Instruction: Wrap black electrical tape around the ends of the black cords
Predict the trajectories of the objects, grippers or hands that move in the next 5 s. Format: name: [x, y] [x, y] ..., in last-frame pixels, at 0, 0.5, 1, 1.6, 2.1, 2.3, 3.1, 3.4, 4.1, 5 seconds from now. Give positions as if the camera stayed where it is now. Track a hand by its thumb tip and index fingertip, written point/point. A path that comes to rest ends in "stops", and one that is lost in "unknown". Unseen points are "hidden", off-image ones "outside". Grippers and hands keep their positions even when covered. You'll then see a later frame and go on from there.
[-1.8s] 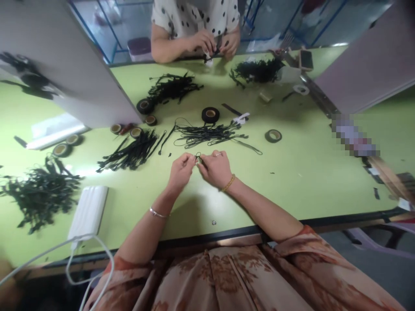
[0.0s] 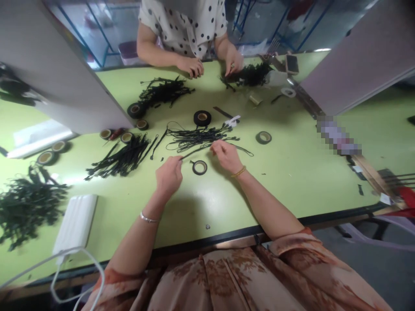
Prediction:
black looped cord: [242, 149] [224, 143] [206, 158] [201, 159] [201, 161] [188, 153] [177, 154] [181, 157] [192, 155] [196, 159]
left hand: [179, 162]/[182, 159] [170, 159]/[165, 147] [181, 158]/[185, 157] [190, 170]/[194, 173] [199, 173]/[200, 175] [184, 164]/[183, 153] [180, 160]/[179, 159] [186, 163]/[185, 160] [190, 165]/[184, 164] [193, 167]/[188, 164]
right hand: [214, 143]/[214, 154] [226, 145]/[227, 149] [211, 143]/[214, 149] [209, 144]/[213, 151] [202, 150]/[200, 161] [194, 160]/[198, 170] [192, 171]/[196, 171] [193, 166]/[195, 168] [193, 164]/[197, 169] [195, 164]/[206, 169]

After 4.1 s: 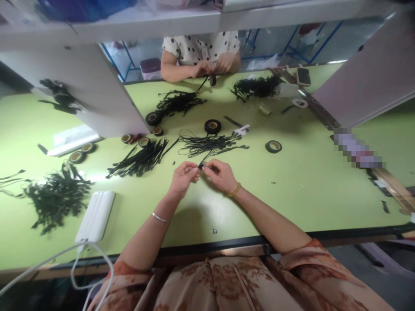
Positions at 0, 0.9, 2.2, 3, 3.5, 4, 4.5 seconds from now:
black electrical tape roll: [206, 167] [215, 169] [200, 161] [207, 164] [205, 170] [205, 168] [210, 169]
black looped cord: [203, 160] [206, 163] [206, 158] [205, 172] [201, 170] [200, 165] [205, 171]
left hand: [201, 169]/[195, 167] [203, 171]/[199, 168] [202, 169]/[197, 172] [206, 176]/[203, 177] [205, 174]/[201, 176] [201, 166]/[196, 173] [205, 177]/[205, 183]
right hand: [203, 168]/[207, 173] [205, 168]/[216, 174] [208, 165]/[210, 160] [206, 167]/[211, 161] [207, 166]/[216, 162] [207, 173]/[211, 168] [204, 167]/[211, 169]

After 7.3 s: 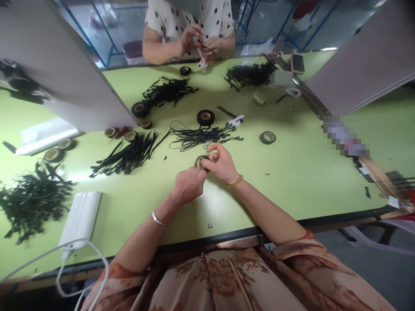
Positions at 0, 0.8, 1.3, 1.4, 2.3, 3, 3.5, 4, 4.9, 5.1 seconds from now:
black electrical tape roll: [203, 162] [203, 164] [204, 175] [205, 174] [205, 161] [203, 171] [204, 161] [198, 167] [204, 164] [202, 165]
black looped cord: [204, 169] [195, 160] [203, 167] [204, 167] [197, 164] [206, 168] [204, 170] [193, 160] [197, 166] [195, 167]
left hand: [202, 177]/[202, 180] [194, 163]/[191, 169] [198, 171]/[196, 177] [200, 172]/[198, 180] [196, 165]/[195, 171] [200, 169]/[197, 173] [204, 173]/[200, 180] [188, 160]/[185, 171] [194, 164]/[196, 169] [190, 166]/[193, 168]
right hand: [203, 161]/[208, 153] [211, 171]/[210, 165] [205, 157]/[210, 156] [202, 159]/[209, 160] [205, 164]/[214, 157] [207, 155]/[212, 158] [204, 159]/[215, 151] [198, 168]/[209, 168] [203, 170]/[200, 161] [201, 171]/[199, 161]

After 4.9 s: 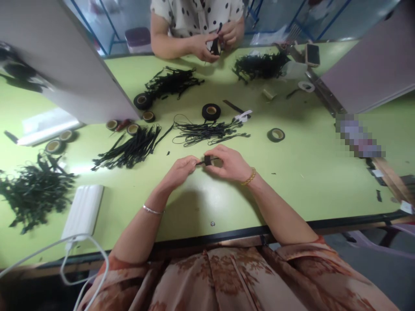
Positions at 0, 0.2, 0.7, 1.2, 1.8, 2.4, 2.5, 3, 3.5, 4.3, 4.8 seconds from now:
black looped cord: [200, 162] [199, 164] [203, 160] [208, 168] [197, 159] [201, 154] [204, 158] [211, 172] [202, 164] [202, 158] [210, 170]
left hand: [198, 160]/[199, 166] [194, 162]/[196, 164] [197, 165]/[198, 168] [207, 173]/[202, 176] [196, 157]/[197, 165] [194, 158]/[195, 165] [195, 160]/[197, 166] [208, 175]/[206, 173] [200, 165]/[197, 172] [197, 162]/[197, 167] [208, 172]/[207, 172]
right hand: [207, 166]/[204, 157] [205, 168]/[203, 158] [203, 164]/[202, 152] [205, 164]/[207, 158] [207, 163]/[213, 156] [211, 149]/[210, 148] [218, 141]/[206, 147] [213, 157]/[207, 151] [210, 160]/[220, 150] [208, 153]/[204, 151] [203, 162]/[207, 149]

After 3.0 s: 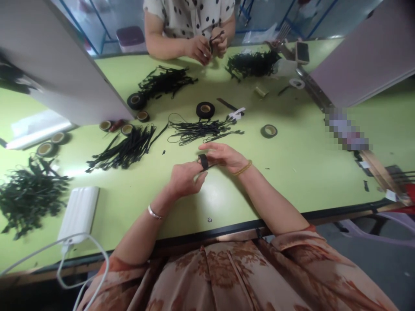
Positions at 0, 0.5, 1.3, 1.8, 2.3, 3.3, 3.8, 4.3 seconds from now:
black electrical tape roll: [204, 162] [204, 155] [200, 162] [204, 160] [198, 155] [203, 162] [204, 154] [196, 156]
black looped cord: [206, 169] [197, 162] [197, 156] [205, 167] [190, 157] [203, 169] [197, 161] [192, 153]
left hand: [203, 172]/[201, 171] [195, 164]/[193, 170] [192, 160]/[193, 165] [203, 170]/[203, 170] [189, 153]/[190, 166] [203, 170]/[201, 172] [197, 164]/[194, 171] [190, 157]/[189, 162]
right hand: [207, 154]/[201, 149] [204, 157]/[214, 147] [202, 151]/[199, 150] [198, 159]/[202, 147] [202, 163]/[207, 154] [198, 148]/[198, 155] [206, 156]/[215, 147] [197, 158]/[202, 154]

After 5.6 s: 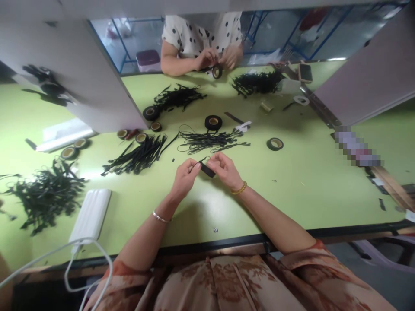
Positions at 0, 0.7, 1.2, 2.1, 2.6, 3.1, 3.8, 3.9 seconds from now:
black electrical tape roll: [208, 170] [212, 178] [208, 175] [212, 167] [209, 165] [210, 170] [211, 165] [209, 165]
black looped cord: [200, 162] [208, 166] [205, 169] [207, 174] [202, 168] stops
left hand: [200, 165]/[196, 171] [203, 171]/[204, 173] [203, 172]/[200, 176] [212, 178]/[205, 183] [201, 170]/[202, 175] [204, 170]/[201, 176] [203, 169]/[202, 176] [201, 167]/[201, 172]
right hand: [207, 162]/[211, 163] [214, 163]/[211, 164] [205, 166]/[211, 171] [205, 169]/[211, 161] [213, 164]/[222, 159] [212, 158]/[208, 159] [215, 163]/[225, 158] [214, 165]/[222, 159]

